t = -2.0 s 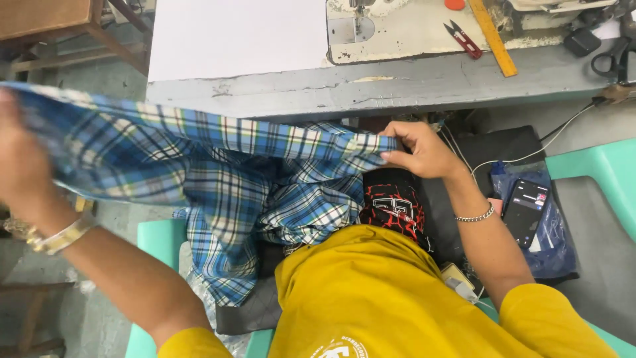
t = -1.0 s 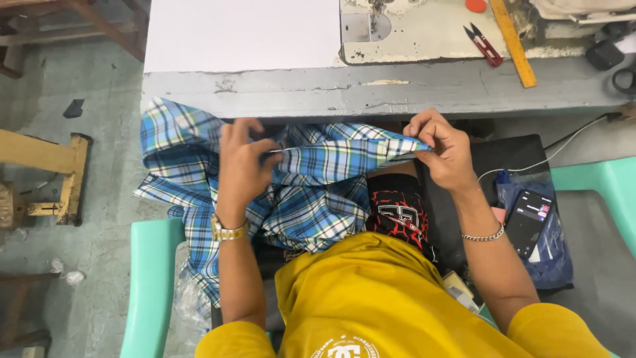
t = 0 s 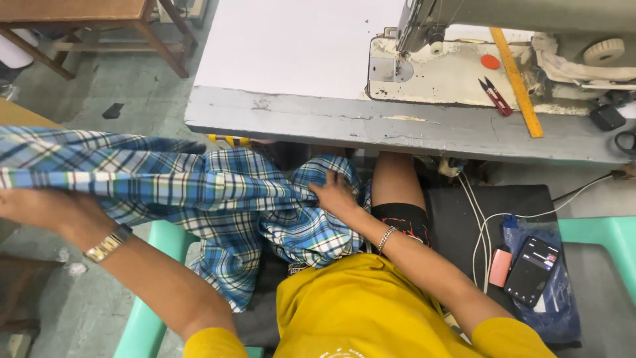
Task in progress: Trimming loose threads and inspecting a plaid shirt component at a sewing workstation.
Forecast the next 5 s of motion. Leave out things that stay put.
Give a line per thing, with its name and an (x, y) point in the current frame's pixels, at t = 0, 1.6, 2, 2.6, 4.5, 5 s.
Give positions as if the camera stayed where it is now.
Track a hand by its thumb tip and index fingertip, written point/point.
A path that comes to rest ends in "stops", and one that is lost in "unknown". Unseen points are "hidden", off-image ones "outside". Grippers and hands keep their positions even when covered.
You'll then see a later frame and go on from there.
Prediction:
blue plaid shirt: (209, 194) (148, 229) (164, 219) (259, 221) (272, 149) (225, 40)
right hand: (318, 197)/(310, 187) (234, 285)/(243, 282) (373, 285)/(359, 268) (428, 206)/(425, 227) unknown

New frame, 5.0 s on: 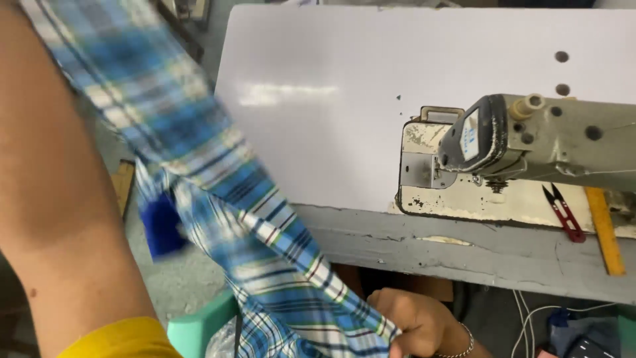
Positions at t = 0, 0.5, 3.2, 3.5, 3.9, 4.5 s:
blue plaid shirt: (219, 194) (293, 171) (312, 179) (302, 210) (296, 181) (308, 147)
left hand: (116, 65)/(122, 57) (298, 9)/outside (366, 74)/(365, 63) (362, 100)/(391, 76) (388, 47)/(380, 20) outside
right hand: (389, 347)/(402, 344) (369, 342)/(346, 337) (404, 357)/(398, 331) (388, 276)/(376, 253) (384, 265)/(356, 231) (395, 236)/(376, 200)

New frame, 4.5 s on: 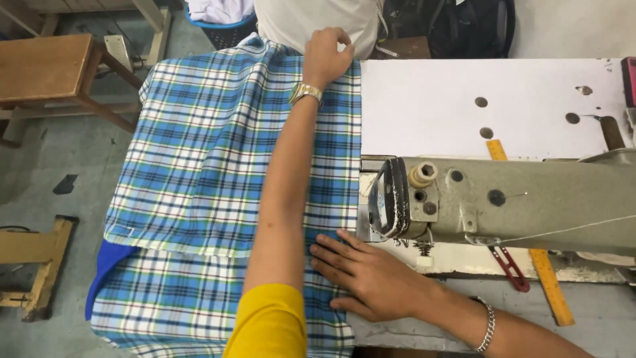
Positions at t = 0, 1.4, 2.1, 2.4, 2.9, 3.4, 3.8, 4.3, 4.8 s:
blue plaid shirt: (237, 204) (240, 242) (228, 315) (218, 310) (216, 325) outside outside outside outside
left hand: (350, 48)/(347, 43) (307, 160)/(304, 133) (288, 335)/(282, 328) (284, 310)/(281, 306) (290, 320)/(288, 313) (284, 333)/(285, 321) (281, 334)/(282, 319) (282, 323)/(284, 315) (291, 333)/(288, 318)
right hand: (329, 305)/(309, 262) (329, 339)/(310, 312) outside/(313, 350) outside outside outside outside outside outside

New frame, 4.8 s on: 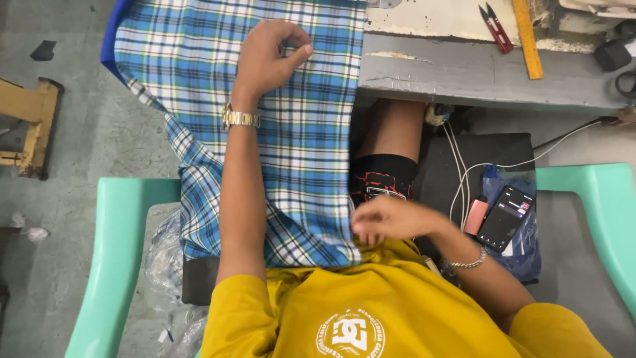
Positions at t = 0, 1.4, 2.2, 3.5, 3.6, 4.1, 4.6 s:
blue plaid shirt: (258, 104) (256, 114) (254, 124) stops
red thread snips: (497, 29) (364, 138) (355, 154) (360, 125) (362, 126) (361, 118) (362, 118)
left hand: (312, 46)/(307, 47) (341, 140)/(332, 115) (337, 152)/(330, 156) stops
right hand: (356, 224)/(355, 228) (342, 137)/(348, 137) (336, 146)/(342, 150) (353, 123)/(355, 127) (356, 125)/(357, 128) (353, 121)/(358, 119) (355, 117)/(355, 118)

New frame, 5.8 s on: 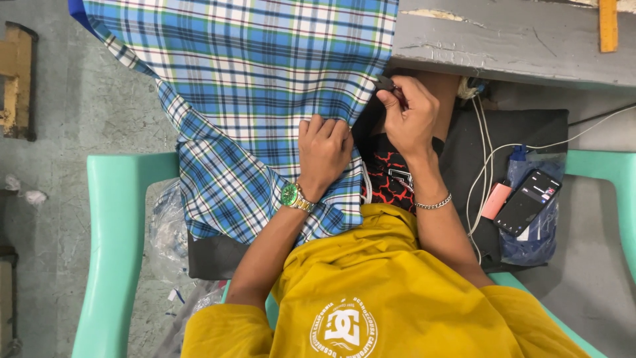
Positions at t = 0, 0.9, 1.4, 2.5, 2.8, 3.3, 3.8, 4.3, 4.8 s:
blue plaid shirt: (261, 92) (262, 91) (265, 87) (260, 31) (259, 34) (257, 28) outside outside outside
red thread snips: (389, 87) (387, 89) (498, 42) outside stops
left hand: (346, 130)/(341, 141) (346, 129)/(341, 141) (353, 133)/(348, 141) (485, 11)/outside (528, 55)/(515, 16) outside outside outside outside
right hand: (377, 88)/(386, 87) (378, 90)/(385, 89) (491, 48)/(502, 28) (364, 111)/(369, 122) (365, 118)/(368, 119) (366, 110)/(402, 120) outside outside outside

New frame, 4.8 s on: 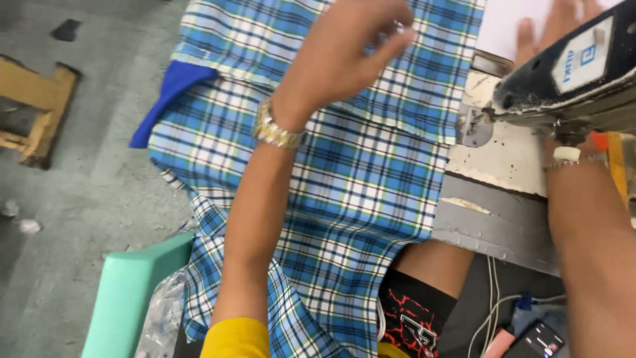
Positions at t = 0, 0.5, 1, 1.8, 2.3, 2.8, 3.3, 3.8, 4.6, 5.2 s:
blue plaid shirt: (318, 159) (308, 171) (306, 169) (301, 172) (305, 173) (300, 160) (296, 140) (297, 138) (293, 140) (295, 143)
red thread snips: (597, 210) (597, 210) (597, 210) (597, 210) (597, 210) (597, 210) (597, 210) (597, 210) (480, 152) (467, 122)
left hand: (409, 38)/(400, 44) (214, 105)/(206, 91) (248, 97)/(232, 81) (229, 79)/(217, 65) (269, 107)/(273, 87) (403, 124)/(427, 135) (441, 147)/(454, 129) (447, 139)/(465, 114) (456, 117)/(436, 116) (455, 109)/(435, 108)
right hand: (475, 68)/(475, 26) (492, 153)/(538, 124) (374, 268)/(394, 238) (367, 294)/(399, 307) (375, 320)/(407, 331) (359, 322)/(359, 320) (372, 322)/(392, 332) (564, 216)/(599, 206) (501, 164)/(487, 162) (476, 130)/(469, 139)

